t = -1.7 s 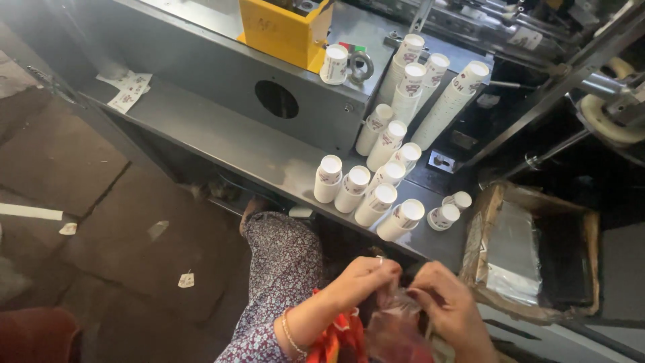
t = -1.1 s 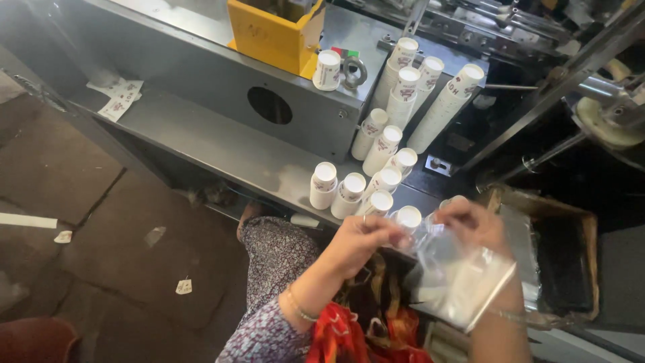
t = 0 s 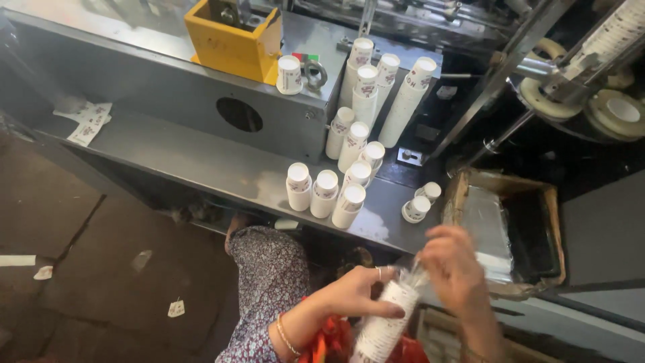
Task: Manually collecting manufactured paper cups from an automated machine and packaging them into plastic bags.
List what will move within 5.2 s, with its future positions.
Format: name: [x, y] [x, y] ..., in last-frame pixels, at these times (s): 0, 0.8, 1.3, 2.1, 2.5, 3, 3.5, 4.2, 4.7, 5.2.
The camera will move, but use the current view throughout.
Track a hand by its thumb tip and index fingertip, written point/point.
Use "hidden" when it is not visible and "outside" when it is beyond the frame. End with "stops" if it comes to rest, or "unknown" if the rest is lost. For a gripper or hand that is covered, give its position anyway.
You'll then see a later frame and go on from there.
short paper cup stack: [372, 157] [372, 157] [372, 157] [370, 161] [377, 214] [373, 217] [373, 217] [375, 228] [378, 320] [386, 326]
clear plastic bag: hidden hidden [473, 228] [378, 312] [370, 318] [371, 302] [387, 306] [376, 226] [376, 310] [389, 321]
left hand: [398, 312]/[403, 286] [388, 272]/[387, 272] [380, 257]/[383, 263] [377, 264]/[364, 268] [370, 286]/[361, 285] [370, 275]/[383, 256] [384, 284]/[375, 291] [352, 238]/[355, 234] [375, 255]/[379, 250] [399, 309]/[400, 291]
right hand: [420, 264]/[422, 261] [490, 241]/[491, 233] [480, 249]/[481, 247] [380, 172]/[384, 162] [388, 213]/[394, 197] [380, 286]/[373, 270] [385, 278]/[388, 278] [389, 223]/[386, 213] [386, 284]/[375, 279] [407, 325]/[414, 309]

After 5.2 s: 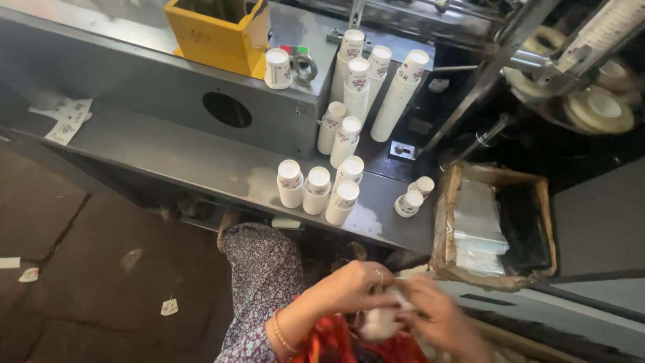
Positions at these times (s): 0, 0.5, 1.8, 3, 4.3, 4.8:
short paper cup stack: [349, 171] [349, 171] [349, 171] [349, 171] [358, 256] [377, 293]
clear plastic bag: hidden hidden [372, 268] [370, 298] [366, 263] [387, 276]
left hand: [394, 303]/[394, 286] [363, 252]/[359, 248] [364, 241]/[363, 248] [361, 273]/[369, 252] [341, 237]/[343, 232] [382, 278]/[384, 264]
right hand: [402, 318]/[409, 303] [517, 269]/[520, 266] [401, 272]/[394, 275] [375, 282]/[374, 269] [366, 216]/[366, 206] [403, 240]/[405, 237]

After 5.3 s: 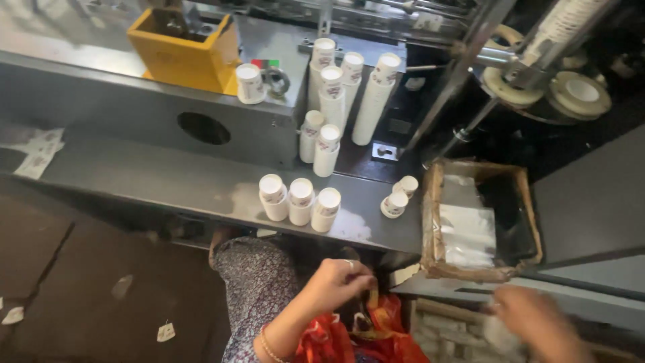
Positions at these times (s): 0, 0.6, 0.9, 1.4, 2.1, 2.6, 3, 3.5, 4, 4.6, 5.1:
short paper cup stack: [326, 150] [326, 150] [326, 150] [326, 150] [326, 150] [331, 163] [343, 217] [349, 210] [349, 210] [363, 223] [363, 295]
clear plastic bag: hidden [464, 239] [464, 207] [377, 275] [341, 288] [341, 305] [353, 314] [367, 300] [369, 273] [387, 209] [362, 284]
left hand: [371, 282]/[373, 279] [360, 273]/[359, 271] [365, 272]/[367, 273] [362, 255]/[366, 250] [338, 252]/[339, 257] [341, 275]/[334, 278] [348, 288]/[356, 282] [345, 269]/[355, 250] [375, 302]/[372, 298] [337, 239]/[339, 232] [348, 222]/[353, 215]
right hand: [483, 308]/[497, 305] [463, 207]/[457, 200] [476, 193]/[474, 182] [391, 275]/[392, 271] [366, 270]/[369, 270] [330, 157]/[340, 144] [350, 220]/[355, 200] [369, 275]/[370, 274] [363, 247]/[367, 248] [370, 210]/[367, 203] [374, 255]/[370, 248]

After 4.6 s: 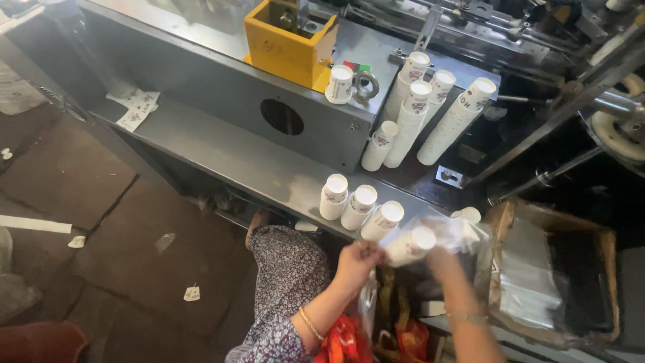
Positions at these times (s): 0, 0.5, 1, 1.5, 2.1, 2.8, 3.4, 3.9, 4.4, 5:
short paper cup stack: [409, 246] [405, 321] [415, 337] hidden hidden hidden hidden hidden hidden hidden
tall paper cup stack: [456, 121] [456, 121] [456, 121] [456, 121] [456, 121] [449, 120] [432, 249] [438, 251] [448, 252] [516, 238]
clear plastic bag: [438, 237] [405, 309] [418, 333] hidden hidden hidden hidden hidden hidden hidden
clear plastic bag: [367, 302] [363, 301] [360, 299] [356, 297] [346, 294] [363, 283] [382, 311] [370, 314] [369, 311] [367, 310]
left hand: [381, 256]/[384, 250] [404, 244]/[410, 238] [424, 337]/[424, 316] [383, 261]/[382, 258] [373, 247]/[365, 249] [370, 255]/[366, 257] [413, 277]/[402, 258] [412, 271]/[405, 248] [418, 275]/[413, 243] [412, 268]/[404, 238]
right hand: [418, 234]/[417, 226] [420, 282]/[418, 275] [434, 323]/[440, 310] [490, 316]/[491, 304] [388, 220]/[393, 213] [457, 104]/[485, 97] [447, 269]/[432, 231] [431, 273]/[428, 238] [425, 271]/[429, 240] [480, 244]/[508, 218]

